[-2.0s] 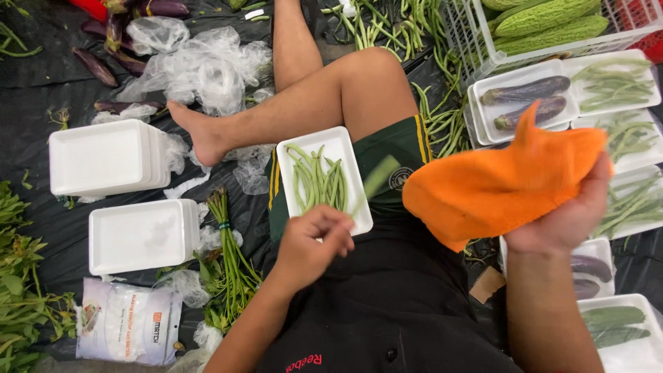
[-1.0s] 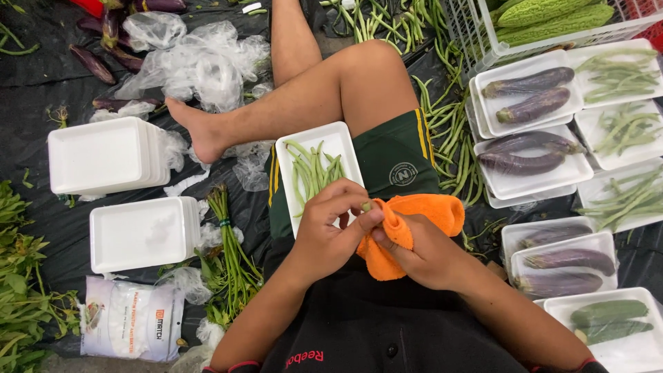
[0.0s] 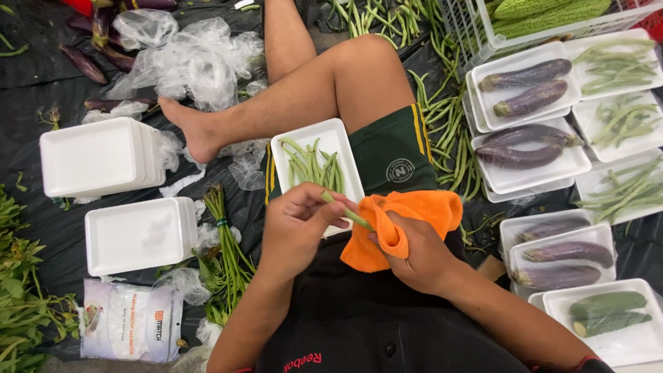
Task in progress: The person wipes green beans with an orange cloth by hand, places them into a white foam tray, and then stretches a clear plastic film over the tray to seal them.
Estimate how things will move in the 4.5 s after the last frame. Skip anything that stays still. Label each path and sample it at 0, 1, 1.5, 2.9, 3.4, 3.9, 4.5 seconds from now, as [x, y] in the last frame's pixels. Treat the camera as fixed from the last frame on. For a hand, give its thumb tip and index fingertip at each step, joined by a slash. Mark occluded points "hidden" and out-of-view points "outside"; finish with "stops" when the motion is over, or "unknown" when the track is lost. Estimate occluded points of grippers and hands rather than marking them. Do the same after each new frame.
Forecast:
orange cloth: [404, 225] [467, 239] [460, 219] [431, 232] [446, 200] [409, 203] [419, 188]
green bean: [350, 213] [331, 182] hidden hidden hidden hidden hidden
green bean: hidden hidden hidden [377, 181] [349, 176] [397, 184] [385, 202]
left hand: [346, 202]/[345, 202] [327, 166]/[317, 159] [295, 173]/[293, 170] [380, 212]/[382, 196] [353, 191]/[353, 192] [392, 212]/[385, 214] [380, 222]/[369, 223]
right hand: [371, 227]/[390, 244] [456, 203]/[453, 203] [457, 185]/[474, 186] [404, 221]/[400, 229] [477, 162]/[441, 172] [437, 182]/[419, 180] [435, 186]/[421, 177]

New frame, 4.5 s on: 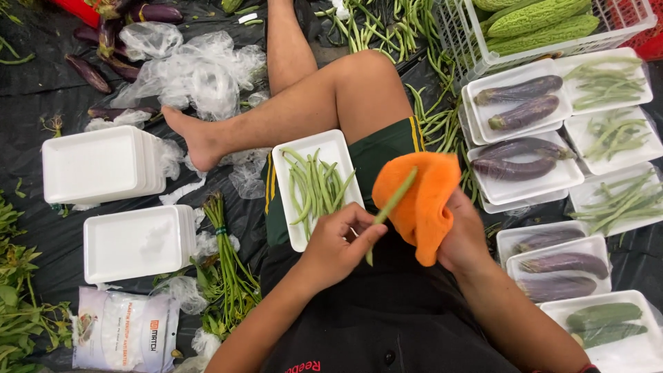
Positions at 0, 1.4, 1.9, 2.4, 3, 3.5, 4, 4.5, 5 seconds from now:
orange cloth: [420, 197] [415, 200] [409, 220] [414, 223] [414, 224] [411, 226] [458, 235] [469, 247] [464, 230]
green bean: [387, 209] [388, 207] [404, 224] [363, 219] [350, 208] [339, 205] [303, 177] hidden hidden
left hand: [382, 228]/[372, 229] [381, 221]/[378, 226] [366, 207]/[365, 209] [352, 203]/[359, 206] [345, 208]/[356, 204] [352, 210]/[358, 206] [303, 176]/[299, 160] [320, 188]/[315, 181] [300, 195]/[297, 188]
right hand: [436, 195]/[422, 186] [408, 209]/[399, 204] [402, 210]/[389, 218] [381, 233]/[369, 243] [383, 234]/[373, 248] [386, 233]/[385, 253] [468, 213]/[447, 221] [459, 233]/[464, 226] [454, 188]/[456, 199]

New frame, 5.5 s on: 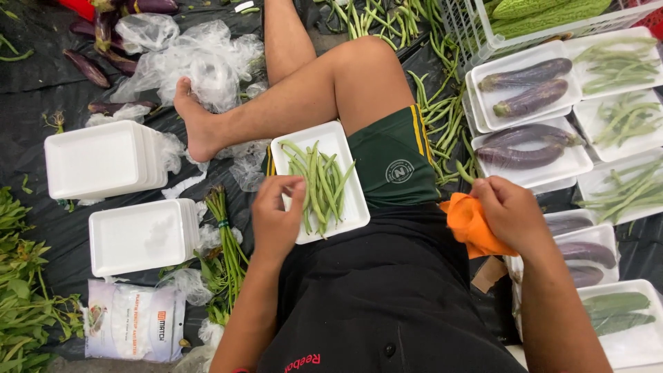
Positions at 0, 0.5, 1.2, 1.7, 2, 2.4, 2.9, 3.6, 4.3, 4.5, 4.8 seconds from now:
orange cloth: [474, 226] [420, 229] [414, 197] [416, 202] [411, 196] [469, 176] [414, 198] [402, 200] [404, 211] [411, 209] [420, 206]
green bean: [467, 176] [363, 180] [399, 190] [398, 203] [397, 204] [363, 186] [399, 189] [405, 188] [368, 211] [363, 206] [345, 198]
left hand: [304, 188]/[304, 183] [372, 199]/[384, 201] [389, 209]/[391, 231] [392, 215]/[380, 230] [390, 218]/[377, 233] [360, 214]/[366, 233] [390, 211]/[383, 232] [389, 219]/[371, 240] [354, 197]/[368, 201] [342, 189]/[360, 195] [306, 177]/[326, 182]
right hand: [478, 186]/[474, 199] [390, 225]/[386, 228] [459, 160]/[428, 152] [418, 182]/[415, 151] [429, 166]/[426, 140] [524, 148]/[509, 123] [403, 192]/[400, 147] [407, 190]/[389, 177] [381, 232]/[364, 211] [383, 231]/[368, 207] [385, 229]/[372, 206]

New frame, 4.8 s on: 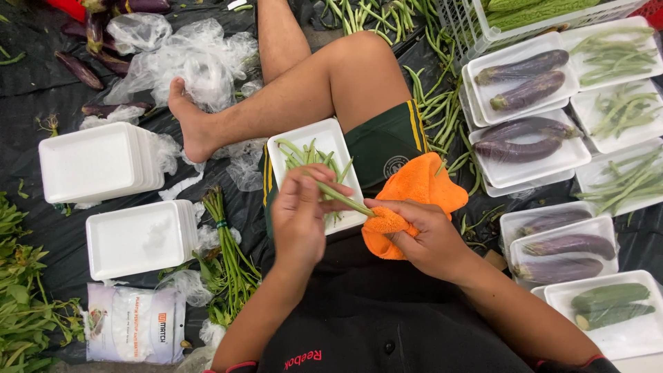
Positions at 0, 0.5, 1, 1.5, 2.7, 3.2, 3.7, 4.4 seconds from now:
orange cloth: [412, 202] [443, 208] [467, 209] [451, 204] stops
white foam tray of green beans: [316, 178] [316, 178] [316, 178] [316, 178] [318, 172] [345, 180] [335, 182] [345, 183]
green bean: [342, 197] [302, 169] hidden hidden hidden hidden hidden hidden
left hand: [302, 176]/[323, 181] [289, 153]/[290, 158] [308, 174]/[302, 165] [336, 193]/[319, 165] [280, 178]/[272, 167] [296, 187]/[306, 164] [282, 180]/[321, 171] [264, 186]/[257, 175]
right hand: [382, 227]/[369, 205] [444, 223]/[433, 219] [459, 220]/[461, 213] [440, 184]/[443, 173] [414, 176]/[407, 166] [381, 167]/[373, 166] [367, 170]/[359, 179] [373, 173]/[367, 183]

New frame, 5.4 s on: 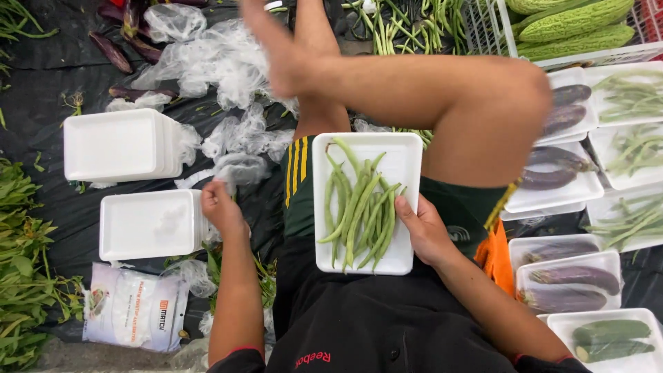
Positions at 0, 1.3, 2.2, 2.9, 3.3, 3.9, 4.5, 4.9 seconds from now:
white foam tray of green beans: [366, 203] [372, 187] [346, 182] stops
clear plastic film: [238, 171] [327, 185] [376, 209] [354, 207] [327, 191] [358, 197] [371, 276] [356, 286]
left hand: [217, 179]/[221, 181] [297, 174]/[294, 182] [361, 201]/[338, 204] [347, 207]/[338, 217] [310, 180]/[308, 187] [292, 212]/[316, 192] [329, 269]/[333, 261] [313, 278]/[325, 269]
right hand: [401, 194]/[390, 199] [401, 181]/[407, 157] [397, 202]/[405, 162] [373, 184]/[380, 189] [344, 184]/[348, 187] [432, 177]/[431, 190] [441, 279]/[441, 277] [409, 271]/[407, 269]

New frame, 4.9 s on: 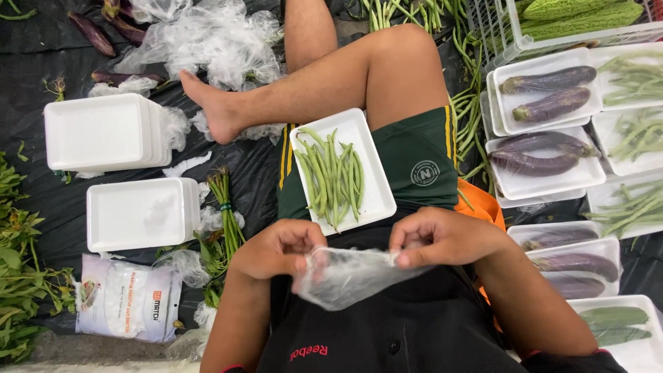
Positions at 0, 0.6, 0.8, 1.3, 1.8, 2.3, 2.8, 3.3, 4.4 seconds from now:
clear plastic film: [352, 275] [357, 223] [347, 210] [356, 188] [342, 102] [311, 99] [312, 72] [316, 87] [194, 44]
left hand: [308, 267]/[320, 258] [267, 203]/[308, 189] [243, 182]/[281, 174] [222, 175]/[275, 145] [203, 88]/[252, 62] [206, 48]/[239, 21] [224, 38]/[249, 17] [253, 57]/[251, 55] [191, 101]/[195, 99]
right hand: [406, 260]/[404, 258] [428, 188]/[409, 203] [417, 206]/[397, 212] [453, 136]/[444, 151] [414, 16]/[411, 42] [344, 30]/[340, 58] outside [341, 31]/[331, 37] [330, 40]/[318, 36]

